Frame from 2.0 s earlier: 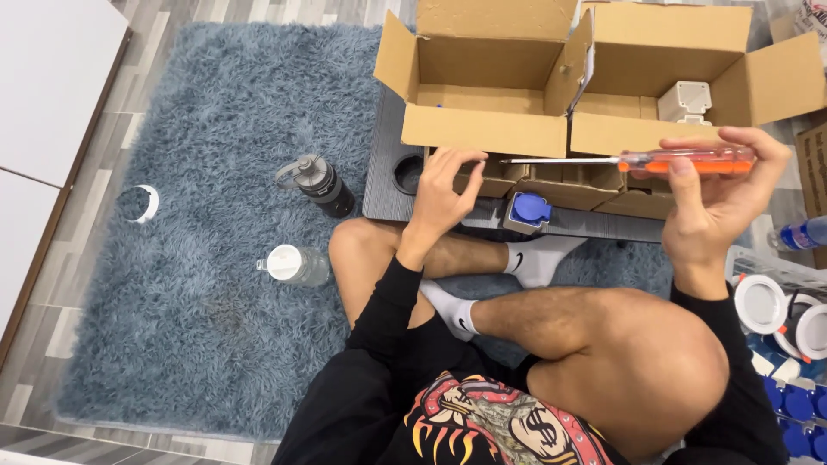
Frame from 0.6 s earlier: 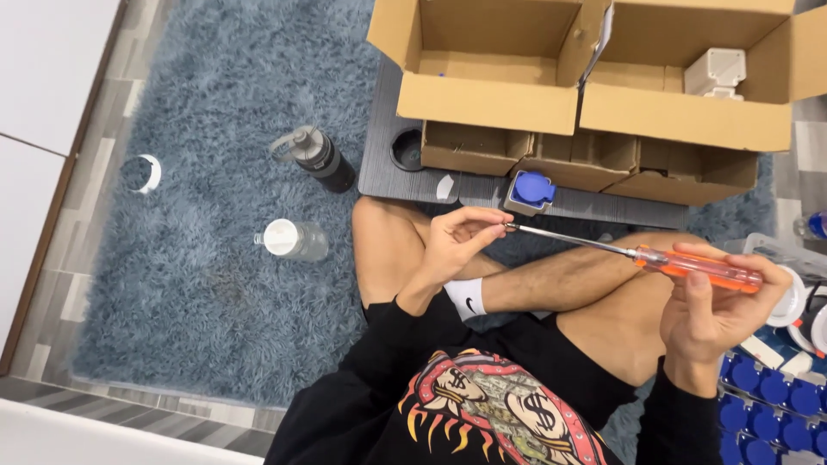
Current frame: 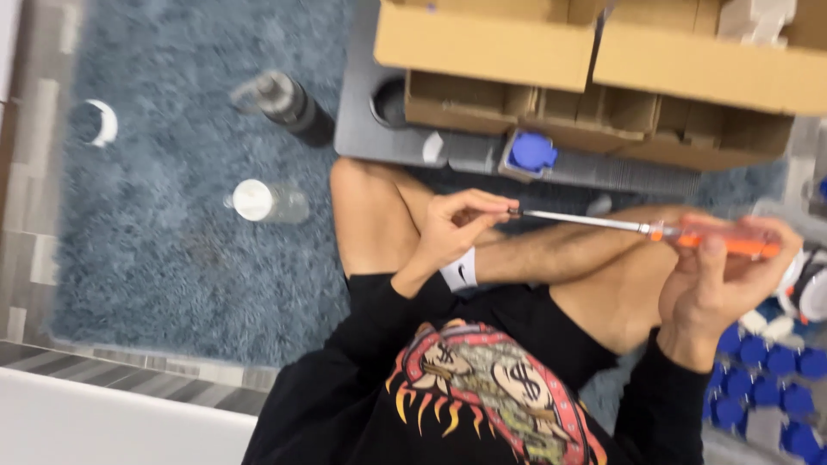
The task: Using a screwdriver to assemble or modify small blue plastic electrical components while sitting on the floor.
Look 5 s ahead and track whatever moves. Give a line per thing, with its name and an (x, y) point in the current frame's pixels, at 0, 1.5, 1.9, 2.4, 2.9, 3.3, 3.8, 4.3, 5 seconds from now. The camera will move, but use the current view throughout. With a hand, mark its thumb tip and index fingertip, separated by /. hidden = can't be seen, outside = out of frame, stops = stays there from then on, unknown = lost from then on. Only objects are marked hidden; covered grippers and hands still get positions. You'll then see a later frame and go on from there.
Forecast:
orange-handled screwdriver: (662, 232) (651, 159) (641, 156) (637, 146) (611, 142) (611, 141) (602, 138) (589, 137) (599, 136)
small metal screw: (514, 212) (540, 175) (535, 171) (533, 164) (529, 163) hidden hidden hidden hidden
left hand: (499, 218)/(500, 212) (534, 179)/(539, 156) (537, 179)/(537, 159) (535, 178)/(533, 156) (532, 177)/(531, 158) (528, 184)/(527, 163) (528, 187)/(526, 168) stops
right hand: (710, 234)/(756, 225) (684, 157)/(796, 112) (674, 150)/(776, 106) (673, 146)/(773, 92) (634, 158)/(700, 84) (564, 140)/(661, 72) (593, 152)/(630, 71) (583, 151)/(604, 55) (556, 128)/(610, 75)

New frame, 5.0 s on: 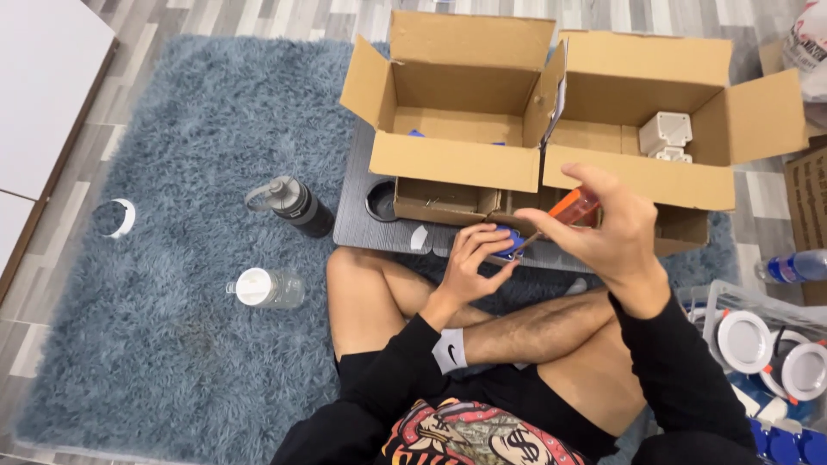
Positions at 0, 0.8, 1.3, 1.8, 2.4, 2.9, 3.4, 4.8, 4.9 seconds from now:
orange-handled screwdriver: (563, 212) (569, 209) (559, 223) (559, 229) (570, 259) (631, 338) hidden (593, 318) (592, 320)
left hand: (517, 258)/(514, 241) (515, 255)/(514, 238) (519, 262)/(517, 246) (519, 264)/(517, 249) (518, 269)/(518, 252) (518, 271)/(518, 254) (516, 271)/(518, 256) (470, 302)/(472, 282) (471, 303)/(474, 287)
right hand: (529, 206)/(564, 167) (530, 205)/(575, 163) (561, 242)/(559, 176) (524, 230)/(559, 183) (573, 287)/(611, 235) (655, 371)/(653, 339) unknown

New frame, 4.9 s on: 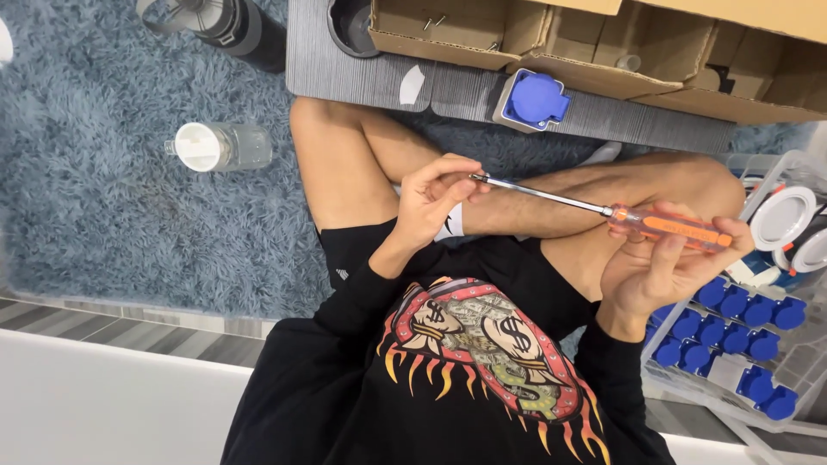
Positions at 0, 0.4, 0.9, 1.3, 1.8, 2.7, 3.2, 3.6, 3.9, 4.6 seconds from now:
orange-handled screwdriver: (620, 216) (618, 217) (627, 220) (618, 219) (616, 223) (540, 194) (450, 132) (518, 86) (547, 118) (574, 93)
left hand: (471, 187)/(478, 166) (479, 199)/(483, 182) (474, 193)/(484, 178) (469, 188)/(482, 176) (471, 198)/(480, 180) (521, 229)/(528, 175) (503, 170)/(418, 86) (560, 113)/(557, 40) (578, 138)/(599, 69) (612, 112)/(642, 50)
right hand: (679, 230)/(724, 223) (679, 229)/(720, 221) (692, 241)/(743, 233) (680, 242)/(736, 233) (678, 250)/(734, 238) (546, 207)/(582, 169) (537, 142)/(581, 118) (521, 132)/(559, 116) (526, 131)/(560, 118) (527, 126)/(564, 113)

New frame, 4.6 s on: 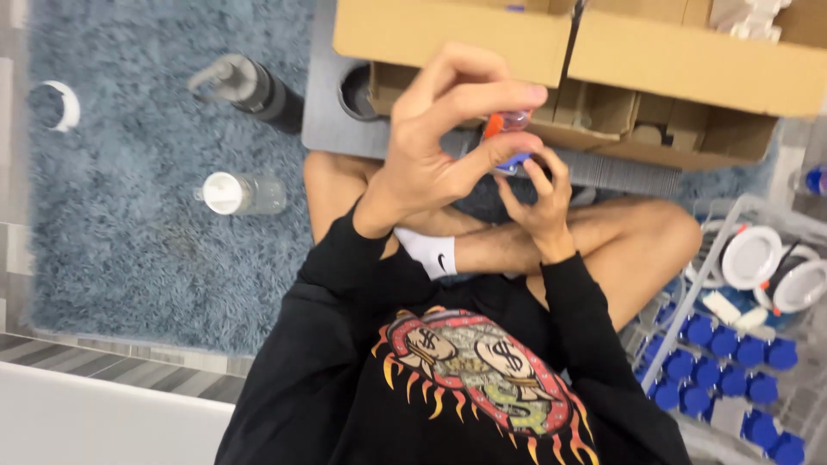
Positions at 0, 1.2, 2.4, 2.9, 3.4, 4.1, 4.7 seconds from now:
orange-handled screwdriver: (501, 127) (526, 137) (531, 137) (522, 138) (530, 128) (529, 129) (519, 145)
left hand: (534, 141)/(535, 94) (527, 131)/(572, 88) (532, 133)/(580, 87) (548, 149)/(578, 91) (542, 140)/(577, 98) (546, 143)/(574, 94) (550, 154)/(578, 103)

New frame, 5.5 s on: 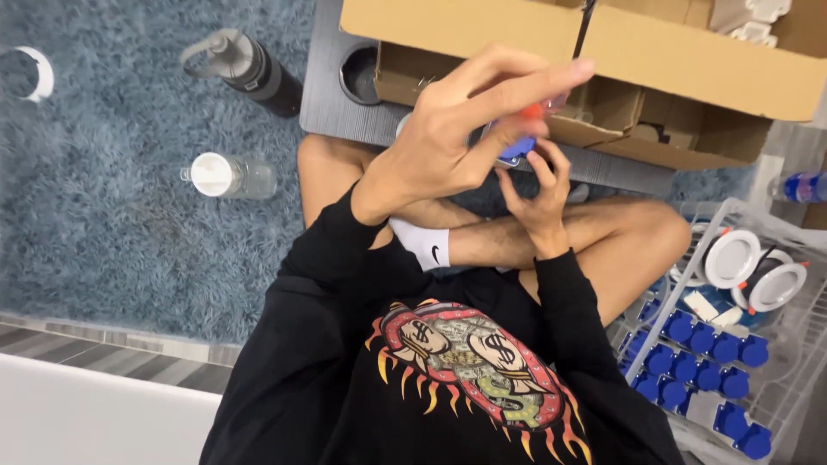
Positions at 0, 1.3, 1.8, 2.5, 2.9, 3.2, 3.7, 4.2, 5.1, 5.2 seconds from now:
orange-handled screwdriver: (532, 112) (382, 85) (415, 44) (375, 79) (383, 159) (391, 174) (386, 197) (396, 205) (407, 198) (401, 181)
small metal screw: hidden hidden hidden (479, 34) (523, 137) (504, 181) (489, 201) (494, 202) (498, 220) (507, 190)
left hand: (542, 129)/(574, 74) (357, 139)/(338, 58) (416, 83)/(357, 36) (358, 139)/(255, 99) (361, 192)/(240, 141) (372, 194)/(284, 147) (366, 206)/(282, 159) (378, 214)/(308, 170) (393, 209)/(315, 155) (387, 195)/(302, 137)
right hand: (503, 168)/(532, 153) (508, 185)/(528, 175) (506, 193)/(527, 186) (502, 176)/(531, 160) (517, 192)/(535, 165) (498, 206)/(509, 187) (490, 216)/(492, 198) (492, 212)/(495, 198) (493, 228)/(506, 216) (491, 214)/(507, 189)

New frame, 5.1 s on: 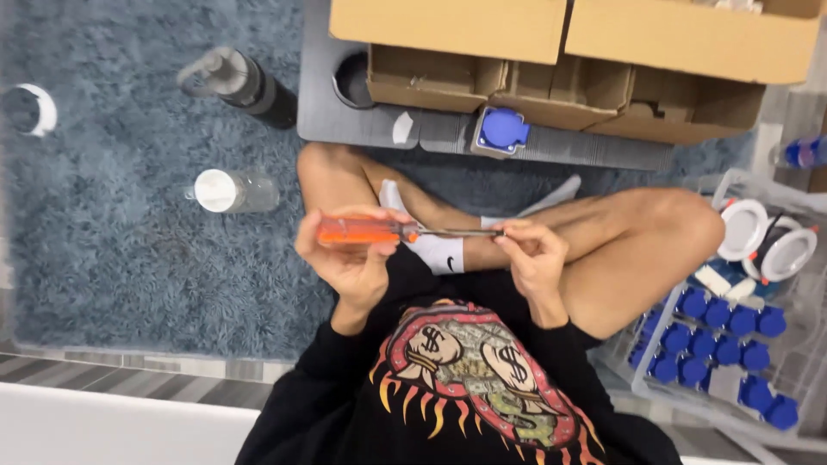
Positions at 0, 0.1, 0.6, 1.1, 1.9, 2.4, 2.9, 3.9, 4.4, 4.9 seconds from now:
orange-handled screwdriver: (403, 232) (396, 218) (379, 120) (470, 128) (528, 72) (533, 66) (541, 83) (537, 85) (529, 92) (530, 90)
small metal screw: (500, 232) (499, 217) (449, 111) hidden hidden hidden hidden hidden hidden hidden
left hand: (392, 244)/(311, 203) (384, 232)/(297, 188) (394, 139)/(288, 93) (470, 127)/(467, 78) (547, 86)/(570, 35) (544, 79)/(573, 29) (542, 89)/(584, 42) (539, 88)/(582, 41) (541, 100)/(572, 47) (531, 94)/(566, 44)
right hand: (496, 241)/(507, 228) (492, 230)/(505, 204) (479, 169)/(483, 165) (485, 181)/(496, 184) (484, 174)/(488, 172) stops

